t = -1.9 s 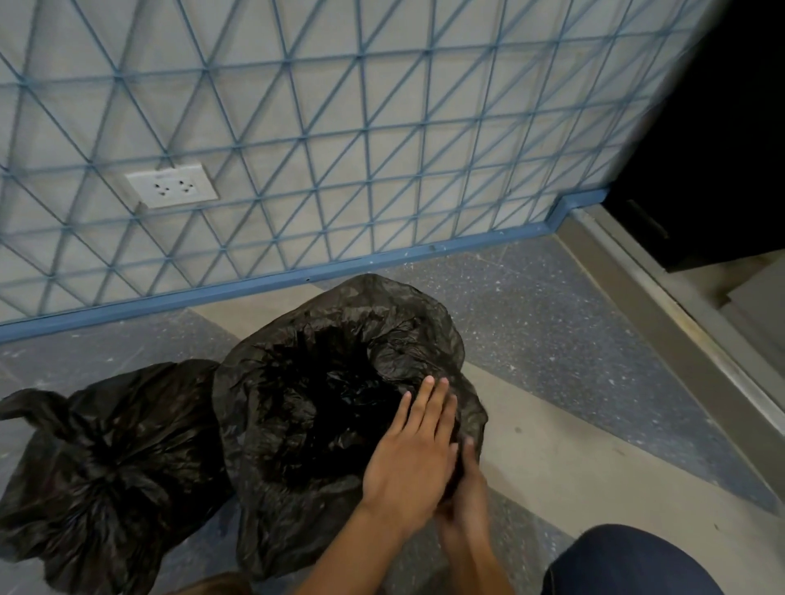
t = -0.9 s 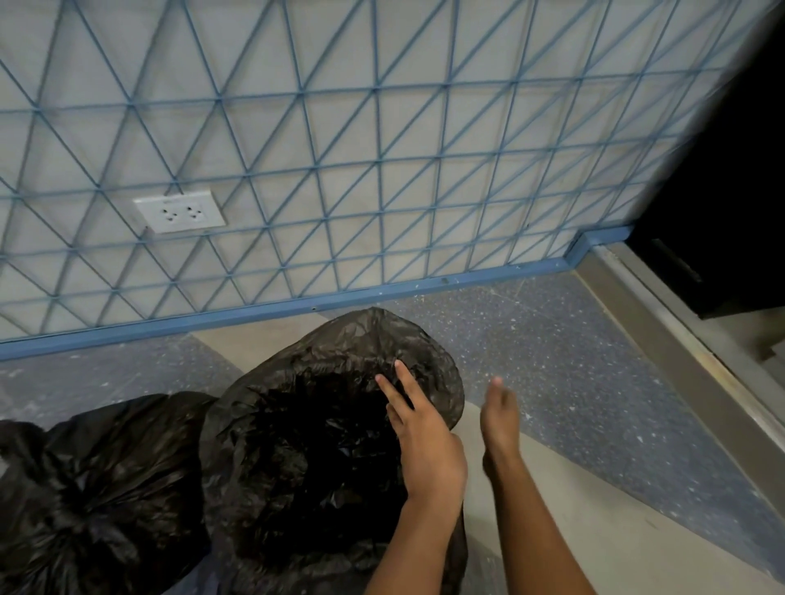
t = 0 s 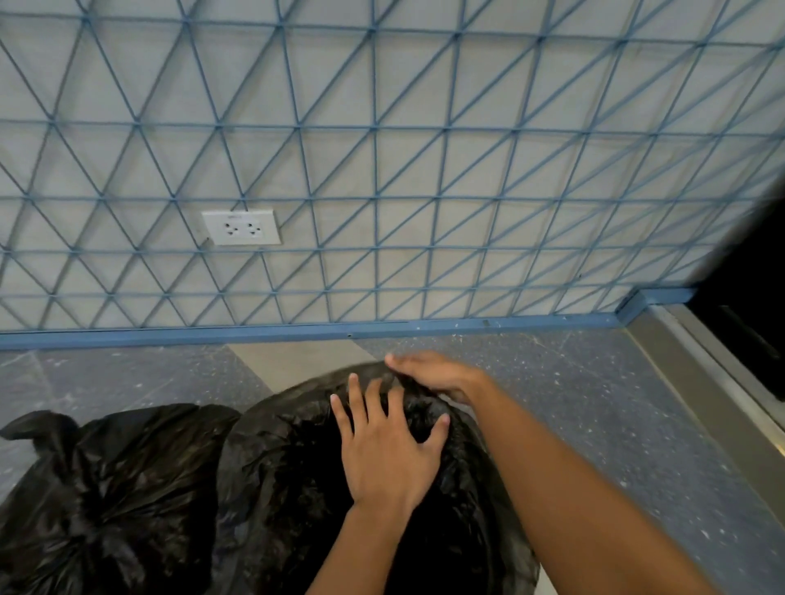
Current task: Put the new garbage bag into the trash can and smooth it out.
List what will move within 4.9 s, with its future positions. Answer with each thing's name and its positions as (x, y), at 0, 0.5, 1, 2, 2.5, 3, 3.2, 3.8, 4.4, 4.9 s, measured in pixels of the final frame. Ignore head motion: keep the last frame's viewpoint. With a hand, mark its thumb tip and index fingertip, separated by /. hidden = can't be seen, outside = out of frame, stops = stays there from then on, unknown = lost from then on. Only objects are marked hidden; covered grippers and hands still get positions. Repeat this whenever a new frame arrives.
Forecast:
open black garbage bag liner: (362, 497) (366, 515) (384, 510) (366, 526) (372, 514) (373, 530) (364, 527) (380, 533) (369, 531) (379, 545)
left hand: (446, 414)/(398, 386) (418, 397)/(397, 392) (269, 432)/(286, 459) (232, 411)/(236, 410) (422, 402)/(442, 381) (422, 397)/(443, 383) (417, 400)/(442, 381) (353, 415)/(347, 428) (348, 547)/(363, 516) (395, 501)/(399, 457)
right hand: (381, 359)/(383, 377) (421, 379)/(417, 383) (256, 459)/(268, 433) (264, 439)/(268, 399) unknown

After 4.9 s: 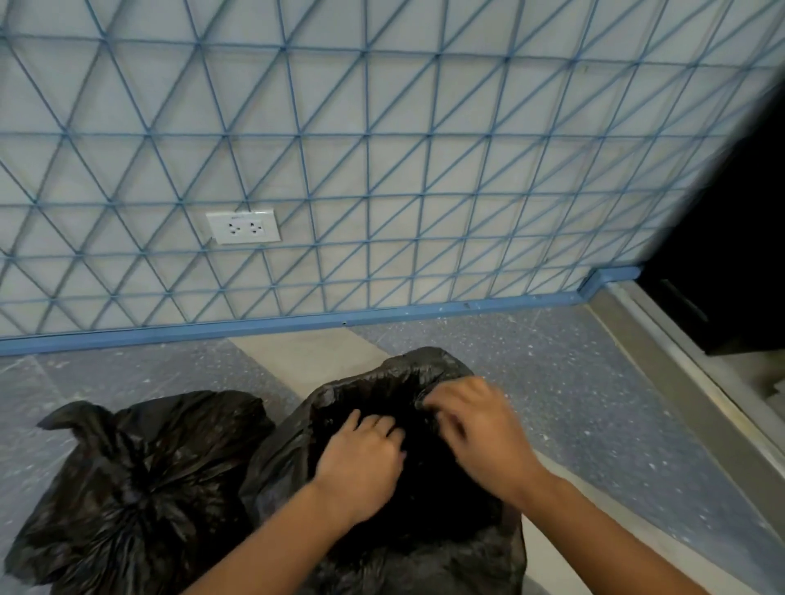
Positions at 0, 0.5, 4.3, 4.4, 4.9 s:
open black garbage bag liner: (399, 478) (384, 473) (388, 478) (387, 484) (392, 474)
left hand: (408, 445)/(407, 414) (473, 427)/(447, 404) (248, 445)/(218, 440) (332, 420)/(272, 393) (337, 448)/(289, 406)
right hand: (436, 416)/(419, 405) (468, 398)/(445, 408) (533, 455)/(552, 439) (462, 401)/(495, 376) (438, 422)/(471, 374)

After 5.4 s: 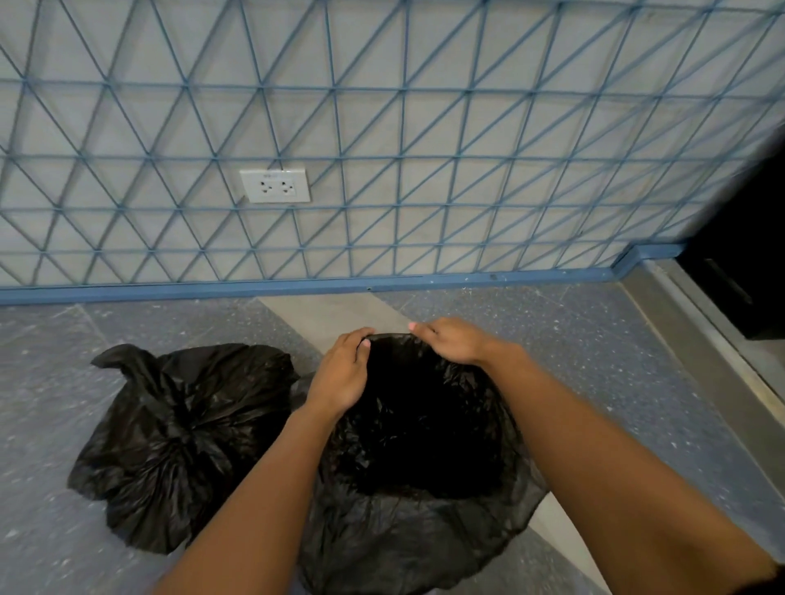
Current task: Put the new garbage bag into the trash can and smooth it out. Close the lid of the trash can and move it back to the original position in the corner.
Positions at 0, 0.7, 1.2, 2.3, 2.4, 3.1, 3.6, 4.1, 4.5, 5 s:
open black garbage bag liner: (420, 460) (410, 544) (410, 544) (410, 544) (410, 544) (410, 544) (410, 544) (417, 550) (477, 593) hidden
small trash can: (420, 454) (420, 454) (420, 454) (420, 454) (420, 454) (420, 454) (420, 454) (415, 531) (460, 568) hidden
white and beige swing lid: hidden outside outside (419, 385) (426, 398) (420, 406) (424, 404) (419, 406) (455, 381) outside
left hand: (366, 338)/(374, 327) (138, 526)/(146, 504) outside (367, 315)/(351, 303) (374, 328)/(349, 313) (366, 350)/(344, 326) (342, 351)/(335, 330) (332, 405)/(344, 400) (338, 396)/(356, 393) (518, 125)/(502, 144)
right hand: (409, 326)/(420, 341) (206, 513)/(194, 508) outside (479, 304)/(479, 303) (477, 321)/(480, 320) (476, 343)/(498, 330) (511, 359)/(507, 356) (496, 403)/(472, 408) (556, 384)/(532, 384) outside

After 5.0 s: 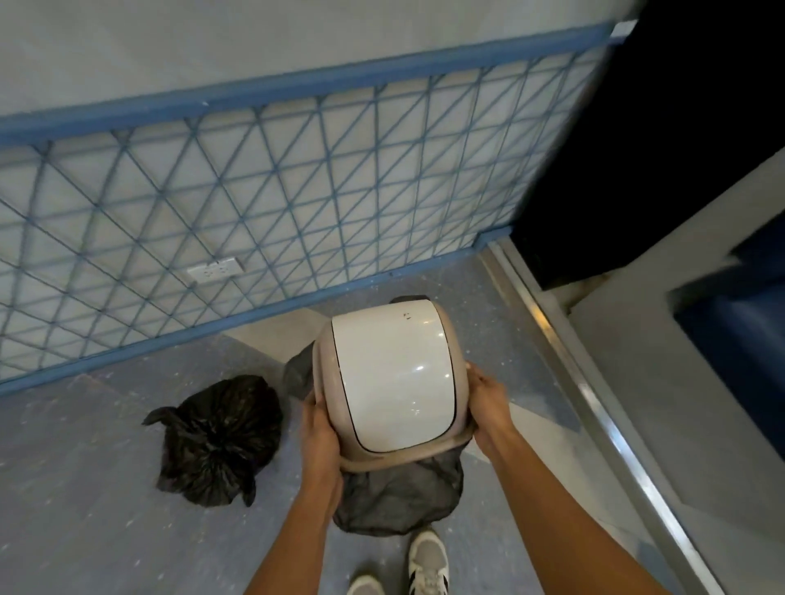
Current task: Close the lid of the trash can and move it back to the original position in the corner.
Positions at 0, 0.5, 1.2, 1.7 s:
open black garbage bag liner: (400, 494) (498, 347) (502, 279) (503, 285)
small trash can: (400, 481) (506, 325) (505, 263) (506, 270)
white and beige swing lid: (392, 382) (489, 278) (489, 245) (492, 252)
left hand: (319, 394)/(322, 378) (437, 281)/(436, 277) (459, 248)/(457, 250) (462, 255)/(459, 253)
right hand: (464, 364)/(445, 368) (545, 270)/(528, 268) (521, 240)/(516, 234) (524, 249)/(520, 243)

